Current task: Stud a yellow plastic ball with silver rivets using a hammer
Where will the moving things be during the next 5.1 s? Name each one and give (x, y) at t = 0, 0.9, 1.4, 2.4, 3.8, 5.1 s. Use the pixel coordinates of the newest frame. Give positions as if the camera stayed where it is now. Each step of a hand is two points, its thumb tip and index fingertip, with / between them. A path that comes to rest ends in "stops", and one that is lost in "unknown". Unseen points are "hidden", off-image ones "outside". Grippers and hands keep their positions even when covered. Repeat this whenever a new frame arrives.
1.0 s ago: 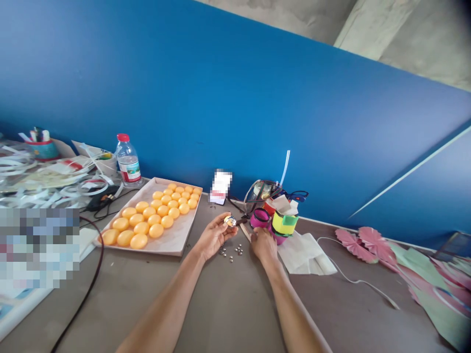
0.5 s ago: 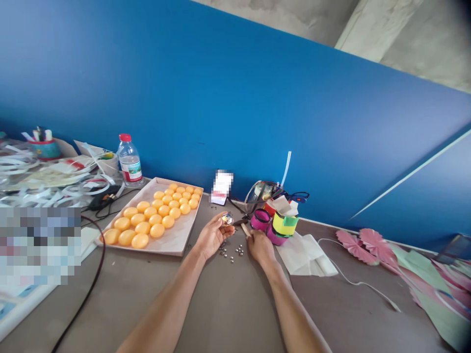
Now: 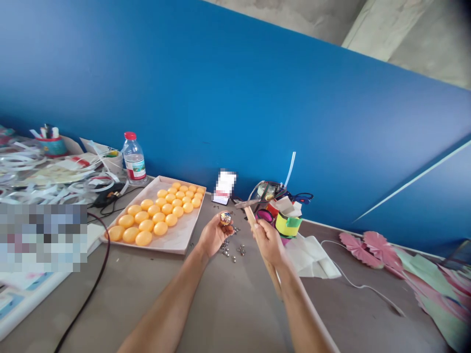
yellow ball studded with silver rivets: (226, 219) (228, 222) (228, 217) (228, 218) (232, 222) (235, 226)
wooden-handled hammer: (263, 245) (256, 240) (256, 236) (273, 257) stops
left hand: (220, 215)/(227, 214) (226, 218)/(229, 213) (227, 220)/(227, 209) (227, 225)/(226, 213) (233, 227)/(232, 215) (238, 234)/(239, 221)
right hand: (256, 225)/(252, 231) (250, 231)/(249, 238) (257, 233)/(254, 231) (244, 238)/(241, 229) (243, 232)/(242, 233) (241, 231)/(240, 232)

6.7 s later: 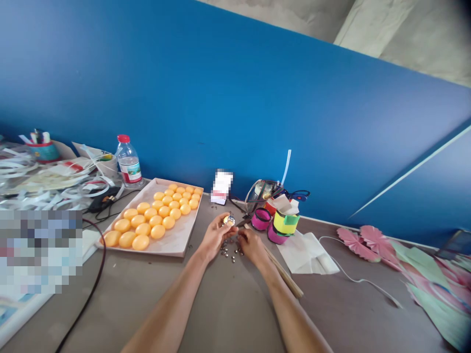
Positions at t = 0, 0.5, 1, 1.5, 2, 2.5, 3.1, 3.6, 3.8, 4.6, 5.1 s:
yellow ball studded with silver rivets: (229, 221) (226, 221) (224, 219) (223, 221) (223, 224) (225, 225) (225, 224) (230, 229) stops
left hand: (231, 223)/(230, 215) (227, 221)/(226, 215) (223, 220)/(225, 212) (220, 216)/(222, 214) (222, 220)/(223, 218) (223, 220)/(226, 217) (223, 218)/(225, 216) (231, 223)/(234, 221) stops
right hand: (240, 237)/(236, 235) (240, 239)/(236, 238) (239, 241)/(234, 237) (238, 241)/(233, 238) (235, 241)/(232, 238) (235, 240)/(230, 241) (236, 234)/(235, 232) (237, 232)/(236, 231) (237, 232)/(236, 231) (235, 234)/(236, 234) (242, 228)/(243, 232)

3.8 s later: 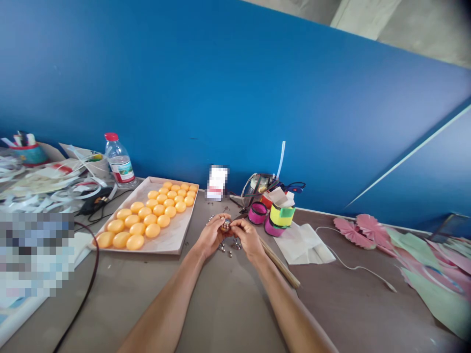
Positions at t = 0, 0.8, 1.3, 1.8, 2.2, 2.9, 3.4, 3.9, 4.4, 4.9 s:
right hand: (232, 227)/(232, 226) (231, 229)/(232, 230) (238, 223)/(239, 227) (245, 228)/(242, 222) (239, 232)/(236, 223) (235, 241)/(233, 239) (239, 243)/(232, 243) (238, 235)/(237, 235) (234, 228)/(234, 227) (235, 226)/(235, 225)

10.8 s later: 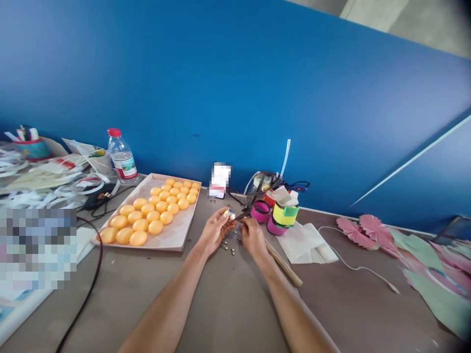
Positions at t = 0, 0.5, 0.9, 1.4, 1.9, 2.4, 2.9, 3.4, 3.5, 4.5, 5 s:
wooden-handled hammer: (270, 249) (270, 249) (270, 249) (270, 249) (270, 249) (270, 249) (270, 249) (270, 249) (270, 249) (253, 228) (254, 227)
right hand: (243, 226)/(239, 222) (235, 235)/(234, 231) (241, 230)/(237, 233) (240, 232)/(236, 234) (244, 219)/(243, 220) (239, 222)/(239, 223) (239, 224)/(241, 225) (239, 225)/(242, 225) (239, 224)/(241, 225) (254, 228)/(255, 224) (256, 224)/(253, 223)

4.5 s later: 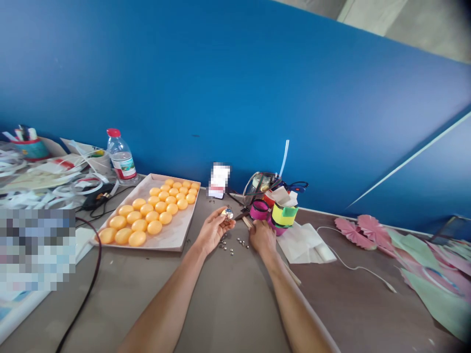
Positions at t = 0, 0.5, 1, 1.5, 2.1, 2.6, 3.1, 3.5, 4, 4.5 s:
wooden-handled hammer: (252, 228) (253, 227) (242, 234) (243, 232) (249, 230) (251, 230) (273, 254) stops
left hand: (227, 215)/(228, 209) (224, 214)/(224, 207) (220, 212)/(220, 207) (221, 212)/(220, 206) (219, 211)/(219, 204) (220, 211)/(220, 204) (222, 212)/(222, 206) (224, 213)/(223, 206) (227, 216)/(229, 208) (231, 218)/(232, 210)
right hand: (253, 228)/(254, 224) (254, 225)/(252, 224) (243, 223)/(240, 228) (245, 221)/(241, 225) (252, 225)/(250, 224) (253, 229)/(253, 228) (246, 241)/(241, 242) (242, 227)/(241, 228) (238, 225)/(239, 222) (237, 223)/(236, 223)

